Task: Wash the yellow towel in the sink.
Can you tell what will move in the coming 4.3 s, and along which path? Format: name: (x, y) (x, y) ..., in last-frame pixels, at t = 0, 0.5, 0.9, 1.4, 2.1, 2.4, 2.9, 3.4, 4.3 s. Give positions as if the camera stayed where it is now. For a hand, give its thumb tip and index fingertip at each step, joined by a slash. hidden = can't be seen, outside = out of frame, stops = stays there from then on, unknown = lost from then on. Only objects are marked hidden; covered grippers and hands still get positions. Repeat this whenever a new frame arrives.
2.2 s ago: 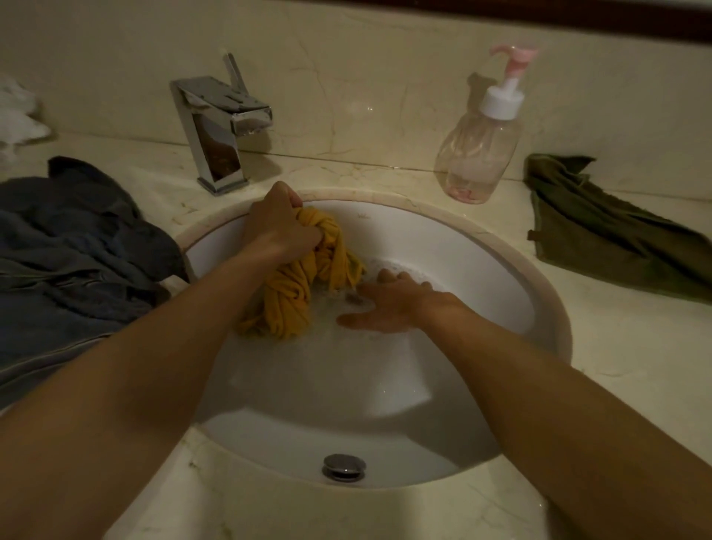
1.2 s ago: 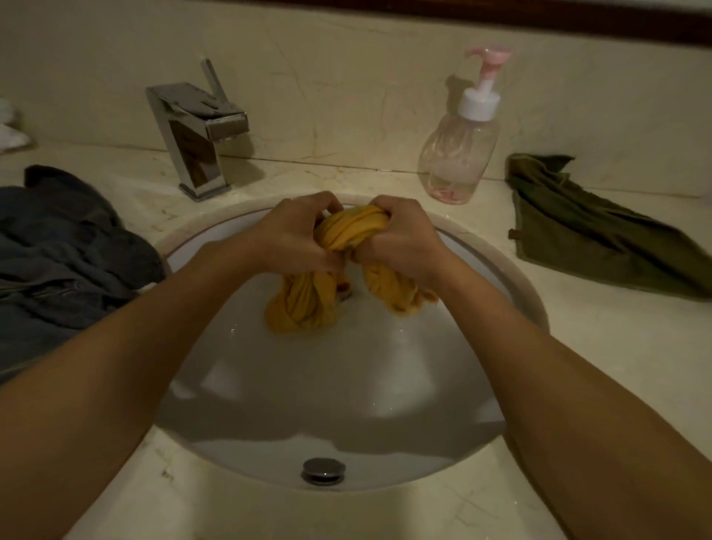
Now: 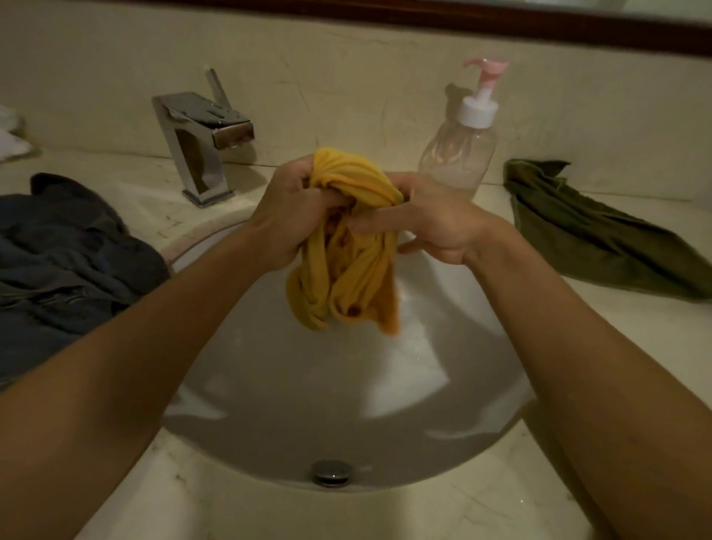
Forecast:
yellow towel: (347, 239) (367, 225) (355, 242) (353, 222) (345, 225) (360, 231) (355, 225) (360, 249) (347, 293)
left hand: (353, 200)/(356, 182) (353, 211)/(353, 189) (357, 199)/(361, 184) (392, 258)/(388, 196) (349, 253)/(348, 192) (366, 235)/(366, 182) (362, 198)/(362, 178) (343, 241)/(352, 200) (344, 327)/(338, 304)
right hand: (346, 228)/(345, 210) (367, 186)/(395, 171) (354, 208)/(366, 183) (358, 177)/(375, 143) (430, 240)/(431, 164) (353, 282)/(346, 227) (334, 274)/(329, 249) (356, 302)/(361, 277) (360, 316)/(363, 279)

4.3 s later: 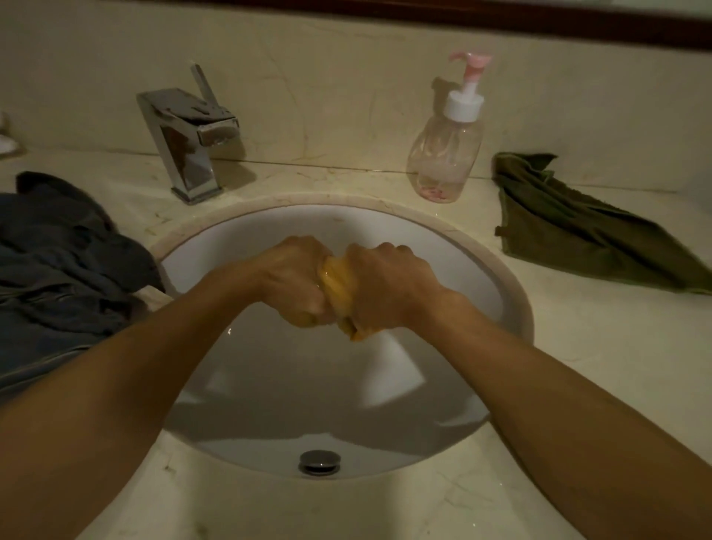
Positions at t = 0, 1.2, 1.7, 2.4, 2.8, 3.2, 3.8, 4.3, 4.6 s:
yellow towel: (337, 287) (356, 276) (337, 288) (359, 258) (339, 287) (358, 249) (377, 265) (356, 298) (373, 266)
left hand: (334, 320)/(328, 298) (353, 289)/(353, 236) (321, 322)/(322, 301) (338, 267)/(346, 213) (301, 329)/(294, 322) (353, 295)/(337, 256) (365, 290)/(353, 255) (365, 331)/(371, 320) (380, 304)/(367, 234)
right hand: (349, 310)/(352, 273) (352, 325)/(355, 306) (342, 320)/(350, 288) (350, 315)/(359, 302) (347, 316)/(355, 299) (351, 285)/(385, 226) (366, 231)/(377, 237) (359, 254)/(387, 251) (374, 231)/(383, 233)

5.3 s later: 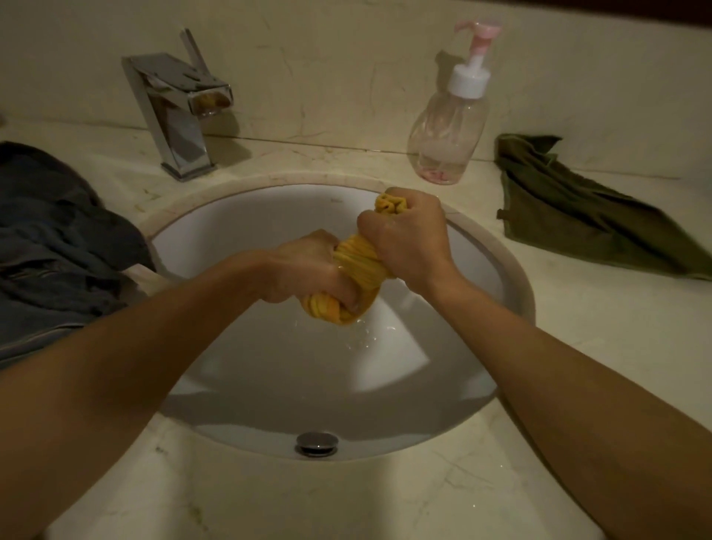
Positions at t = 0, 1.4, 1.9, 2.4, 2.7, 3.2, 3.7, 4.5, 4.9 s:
yellow towel: (356, 265) (376, 262) (360, 220) (359, 220) (357, 210) (320, 210) (319, 206) (347, 188) (386, 231)
left hand: (360, 313)/(356, 291) (384, 305)/(379, 288) (385, 255)/(373, 234) (384, 217)/(361, 209) (340, 173)/(371, 194) (287, 83)/(306, 128) (285, 63)/(321, 123) (313, 79)/(347, 122) (372, 114)/(386, 136)
right hand: (366, 223)/(391, 227) (381, 210)/(397, 226) (378, 167)/(390, 172) (385, 204)/(374, 227) (392, 221)/(375, 224) (427, 307)/(370, 230) (327, 178)/(324, 168) (392, 96)/(376, 106) (423, 85)/(421, 103)

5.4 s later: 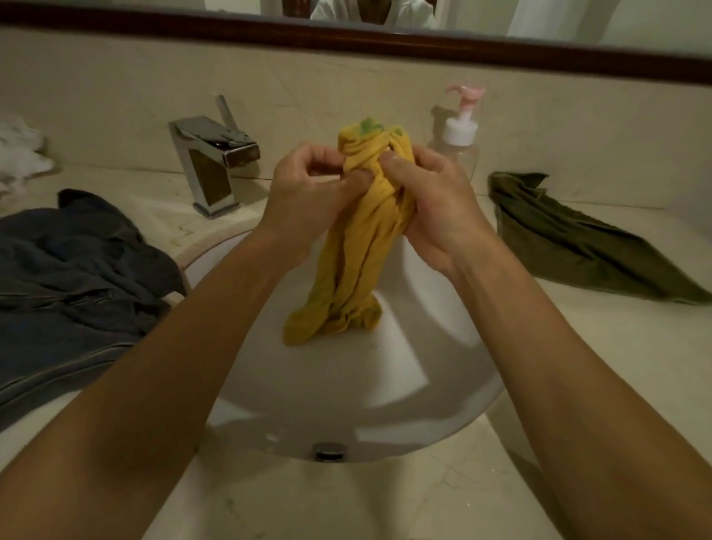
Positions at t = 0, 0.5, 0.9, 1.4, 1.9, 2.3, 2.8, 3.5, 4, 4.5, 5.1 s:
yellow towel: (358, 234) (362, 236) (365, 245) (373, 237) (370, 296) (372, 291) (371, 311) (372, 282) (391, 246) (404, 222) (448, 25)
left hand: (371, 175)/(346, 170) (367, 174)/(314, 168) (371, 190)/(362, 169) (324, 167)/(314, 180) (378, 190)/(365, 171) (360, 198)/(374, 256) (387, 305)/(339, 316) (301, 222)/(315, 238) (309, 151)/(303, 101) (285, 75)/(267, 64) outside
right hand: (381, 163)/(374, 160) (389, 160)/(380, 157) (385, 170)/(379, 159) (457, 157)/(446, 162) (353, 251)/(351, 208) (378, 248)/(369, 205) (408, 239)/(389, 202) (438, 265)/(432, 223) (524, 167)/(514, 138) (540, 135)/(540, 141) outside

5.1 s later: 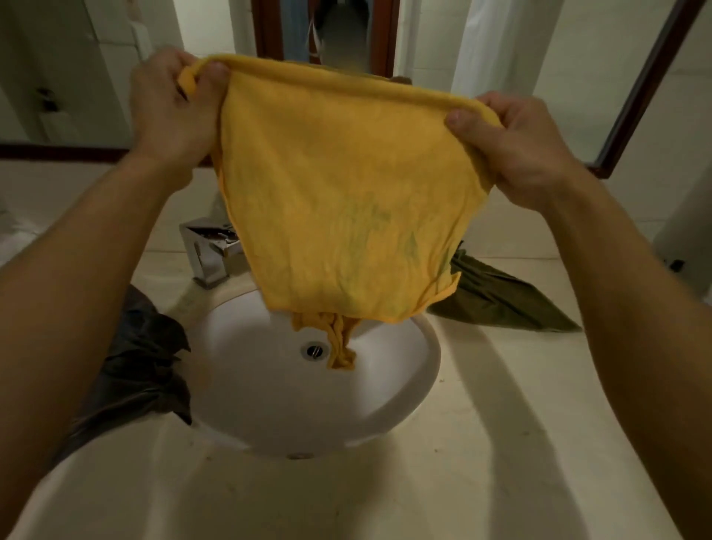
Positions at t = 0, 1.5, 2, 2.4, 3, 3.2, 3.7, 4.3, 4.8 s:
yellow towel: (347, 198) (390, 284) (375, 243) (368, 260) (380, 274) (357, 283) (352, 297) (340, 347) (331, 325)
left hand: (225, 57)/(214, 82) (399, 108)/(388, 149) (363, 150)/(376, 142) (338, 133)/(348, 119) (349, 169)/(372, 131) (334, 170)/(357, 178) (334, 174)/(327, 147) (341, 283)/(320, 246) (341, 260)/(331, 229)
right hand: (446, 113)/(448, 119) (394, 133)/(395, 146) (415, 168)/(413, 140) (391, 176)/(383, 175) (410, 170)/(425, 129) (390, 200)/(405, 154) (352, 300)/(344, 242) (356, 298)/(350, 241) (358, 307)/(363, 261)

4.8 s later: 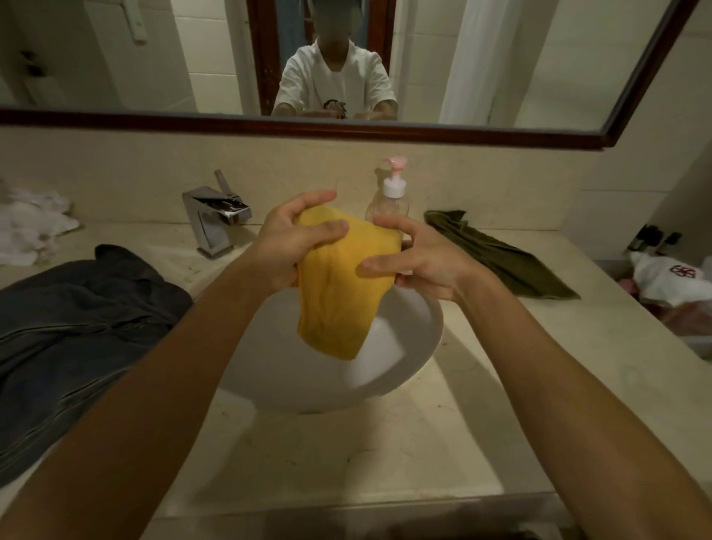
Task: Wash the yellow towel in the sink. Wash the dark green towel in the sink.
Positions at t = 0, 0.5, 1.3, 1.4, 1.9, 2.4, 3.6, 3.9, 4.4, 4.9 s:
yellow towel: (345, 281) (385, 247) outside outside outside (689, 360) (689, 360) (689, 360) hidden hidden
dark green towel: (495, 262) (495, 262) (495, 262) (495, 262) (495, 262) (596, 261) (354, 305) (313, 324) (308, 322) (306, 320)
left hand: (348, 225)/(338, 195) (378, 219)/(366, 175) (669, 272)/(655, 289) (647, 308)/(616, 312) (648, 363)/(632, 328) (514, 299)/(501, 252) (319, 236)/(320, 236) (286, 277)/(287, 262) (323, 343)/(308, 311) (318, 343)/(307, 308)
right hand: (365, 271)/(369, 228) (404, 226)/(420, 204) (711, 257)/outside (680, 297)/(705, 275) (638, 349)/(636, 324) (536, 288)/(540, 262) (399, 237)/(408, 246) (356, 267)/(368, 274) (312, 326)/(317, 309) (306, 332)/(313, 310)

